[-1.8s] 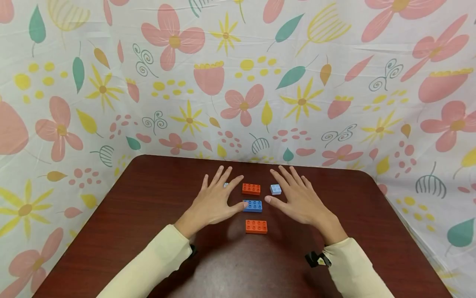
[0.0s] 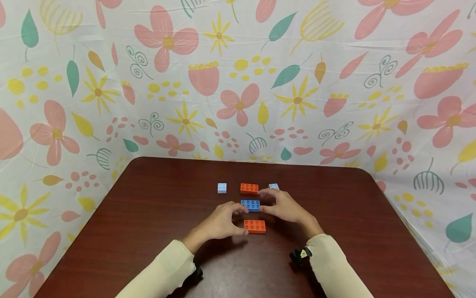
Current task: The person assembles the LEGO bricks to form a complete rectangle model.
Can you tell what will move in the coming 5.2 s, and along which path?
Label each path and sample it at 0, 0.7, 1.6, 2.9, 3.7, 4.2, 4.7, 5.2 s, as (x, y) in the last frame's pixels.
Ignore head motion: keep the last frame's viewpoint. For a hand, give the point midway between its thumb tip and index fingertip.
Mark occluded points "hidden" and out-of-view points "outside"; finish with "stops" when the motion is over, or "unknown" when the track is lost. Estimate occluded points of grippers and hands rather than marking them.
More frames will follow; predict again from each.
long orange LEGO brick: (255, 226) (255, 226) (254, 226) (242, 217) (241, 217) (239, 220) stops
long blue LEGO brick: (251, 205) (251, 205) (250, 205) (266, 207) (262, 217) (260, 220) stops
left hand: (256, 223) (257, 225) (258, 227) (246, 217) (246, 217) (243, 221) stops
right hand: (266, 201) (262, 203) (262, 204) (278, 208) (274, 218) (272, 221) (271, 224) (270, 218)

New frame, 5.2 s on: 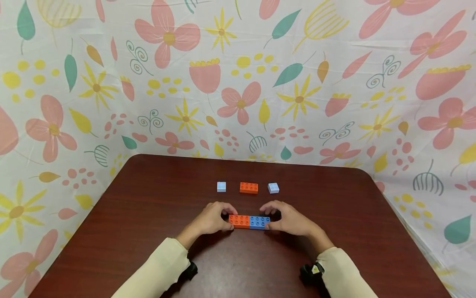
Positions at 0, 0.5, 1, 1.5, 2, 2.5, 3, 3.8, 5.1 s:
long orange LEGO brick: (248, 188) (248, 188) (248, 188) (249, 187) (249, 188) (249, 188) (251, 188) (254, 199) (251, 218)
right hand: (270, 218) (266, 193) (262, 183) (260, 185) (259, 188) (259, 188) (261, 188) (264, 200) (262, 220)

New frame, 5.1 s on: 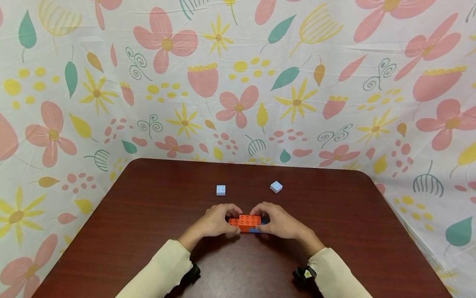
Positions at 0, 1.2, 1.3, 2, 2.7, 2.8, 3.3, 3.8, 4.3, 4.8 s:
right hand: (261, 223) (262, 222) (262, 222) (263, 222) (263, 223) (262, 223) (262, 223) (265, 214) (278, 192) (287, 183)

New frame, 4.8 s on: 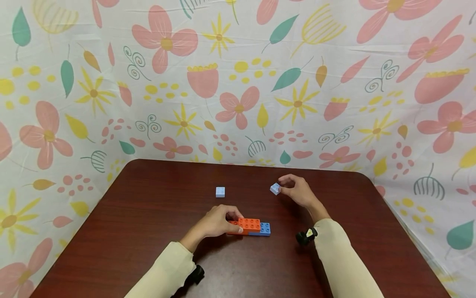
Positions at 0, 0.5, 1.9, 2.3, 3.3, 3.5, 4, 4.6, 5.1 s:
small light blue square LEGO brick: (275, 189) (276, 189) (278, 196) (272, 209) (266, 226) stops
right hand: (287, 185) (285, 188) (286, 197) (281, 209) (275, 226) stops

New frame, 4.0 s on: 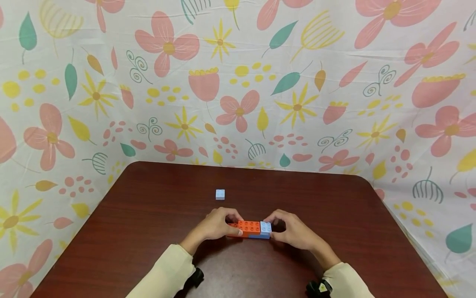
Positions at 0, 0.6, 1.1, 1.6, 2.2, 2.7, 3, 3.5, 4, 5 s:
small light blue square LEGO brick: (220, 195) (220, 195) (220, 195) (220, 195) (220, 195) (221, 194) (221, 195) (221, 196) (223, 197) (232, 219)
left hand: (251, 228) (251, 229) (248, 223) (233, 196) (229, 191) (231, 194) (230, 194) (230, 195) (233, 197) (242, 221)

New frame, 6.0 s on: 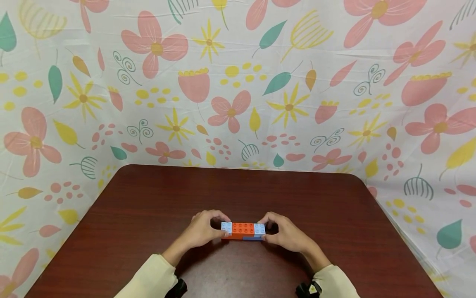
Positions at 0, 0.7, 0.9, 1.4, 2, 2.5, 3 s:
long orange LEGO brick: (233, 237) (233, 237) (234, 237) (233, 234) (233, 224) stops
long blue LEGO brick: (253, 237) (253, 237) (253, 238) (253, 236) (253, 225) (254, 221) (253, 220)
long orange LEGO brick: (243, 228) (243, 229) (243, 230) (244, 226) (244, 216) (244, 212) (244, 211)
small light blue square LEGO brick: (260, 229) (260, 230) (260, 230) (260, 227) (260, 217) (259, 212) (259, 212)
small light blue square LEGO brick: (227, 228) (226, 228) (227, 229) (227, 225) (229, 216) (230, 211) (230, 211)
left hand: (238, 228) (238, 229) (238, 230) (239, 226) (241, 215) (240, 210) (240, 210)
right hand: (267, 232) (267, 233) (267, 232) (267, 228) (267, 219) (267, 214) (267, 214)

